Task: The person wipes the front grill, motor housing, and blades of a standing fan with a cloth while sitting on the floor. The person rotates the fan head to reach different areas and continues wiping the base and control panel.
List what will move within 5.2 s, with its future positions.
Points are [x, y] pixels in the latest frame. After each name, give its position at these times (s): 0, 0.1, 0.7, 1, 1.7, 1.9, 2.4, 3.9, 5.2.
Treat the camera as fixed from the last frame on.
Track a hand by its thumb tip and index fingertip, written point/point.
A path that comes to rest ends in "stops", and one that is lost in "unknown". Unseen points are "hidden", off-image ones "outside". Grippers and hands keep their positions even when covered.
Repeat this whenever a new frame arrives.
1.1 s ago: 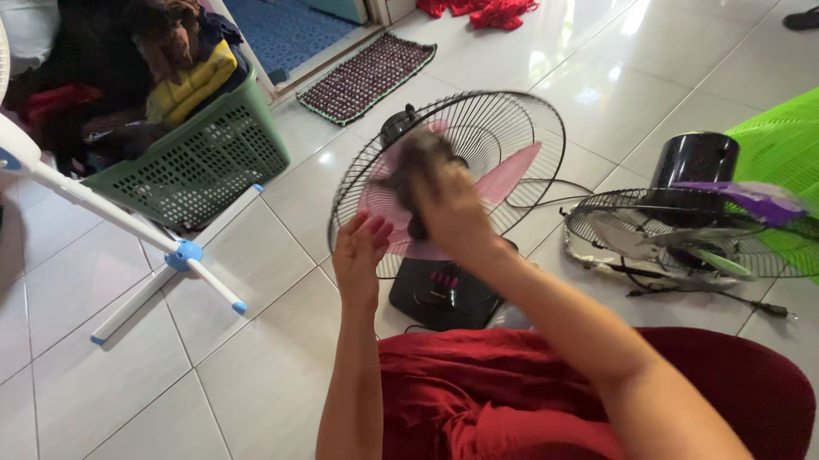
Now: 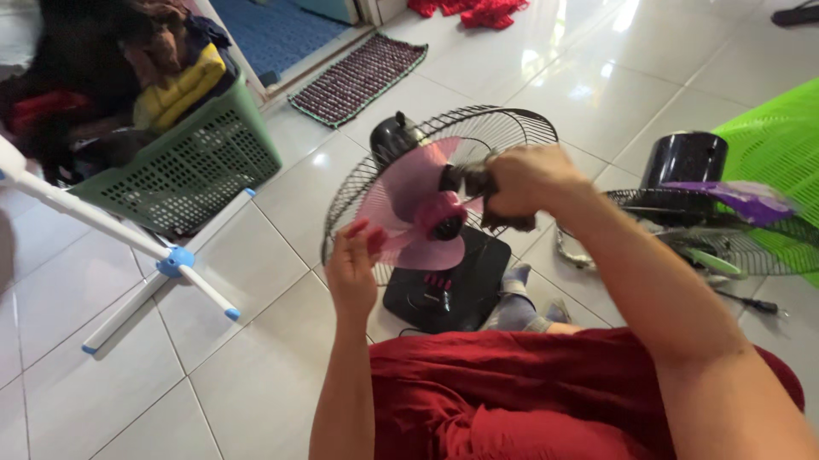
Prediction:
dark grey cloth: [496, 198] [509, 193] [512, 202] [492, 224] [516, 236] [504, 244] [471, 301] [442, 256] [486, 261]
left hand: [358, 234]/[367, 223] [355, 234]/[364, 224] [357, 258]/[364, 253] [375, 265]/[382, 261] [388, 267]/[398, 266] [425, 269]/[435, 269] [424, 287]/[408, 288] [345, 233]/[351, 223] [374, 260]/[381, 258]
right hand: [503, 205]/[505, 189] [519, 198]/[518, 179] [526, 203]/[508, 187] [490, 206]/[483, 216] [497, 271]/[496, 248] [472, 272]/[472, 242] [478, 310]/[465, 297] [464, 257]/[446, 244] [498, 222]/[472, 241]

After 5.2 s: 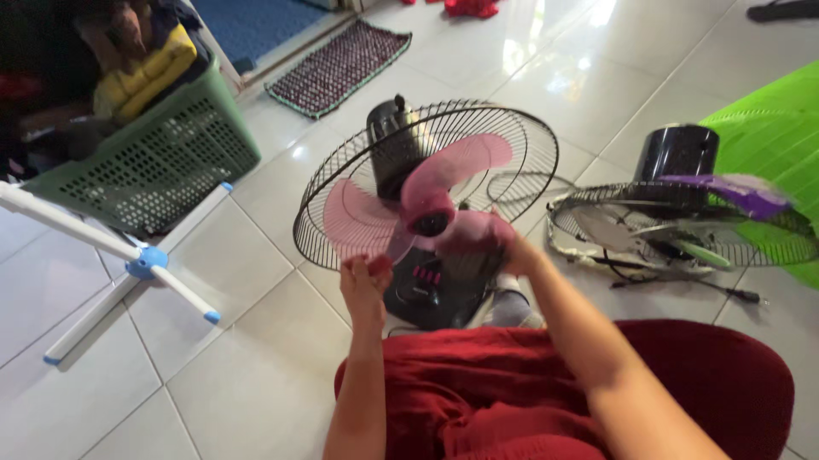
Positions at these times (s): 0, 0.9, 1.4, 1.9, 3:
dark grey cloth: [476, 256] [452, 240] [449, 267] [516, 207] [458, 179]
black fan with pink blades: [427, 211] [438, 220] [438, 223] [443, 218] [431, 219]
left hand: [358, 260]/[365, 257] [393, 270]/[407, 267] [405, 270]/[412, 266] [408, 270]/[414, 268] [415, 277]/[414, 274]
right hand: [487, 214]/[460, 235] [461, 229]/[461, 226] [447, 270]/[444, 242] [493, 205]/[530, 192] [472, 186]/[477, 170]

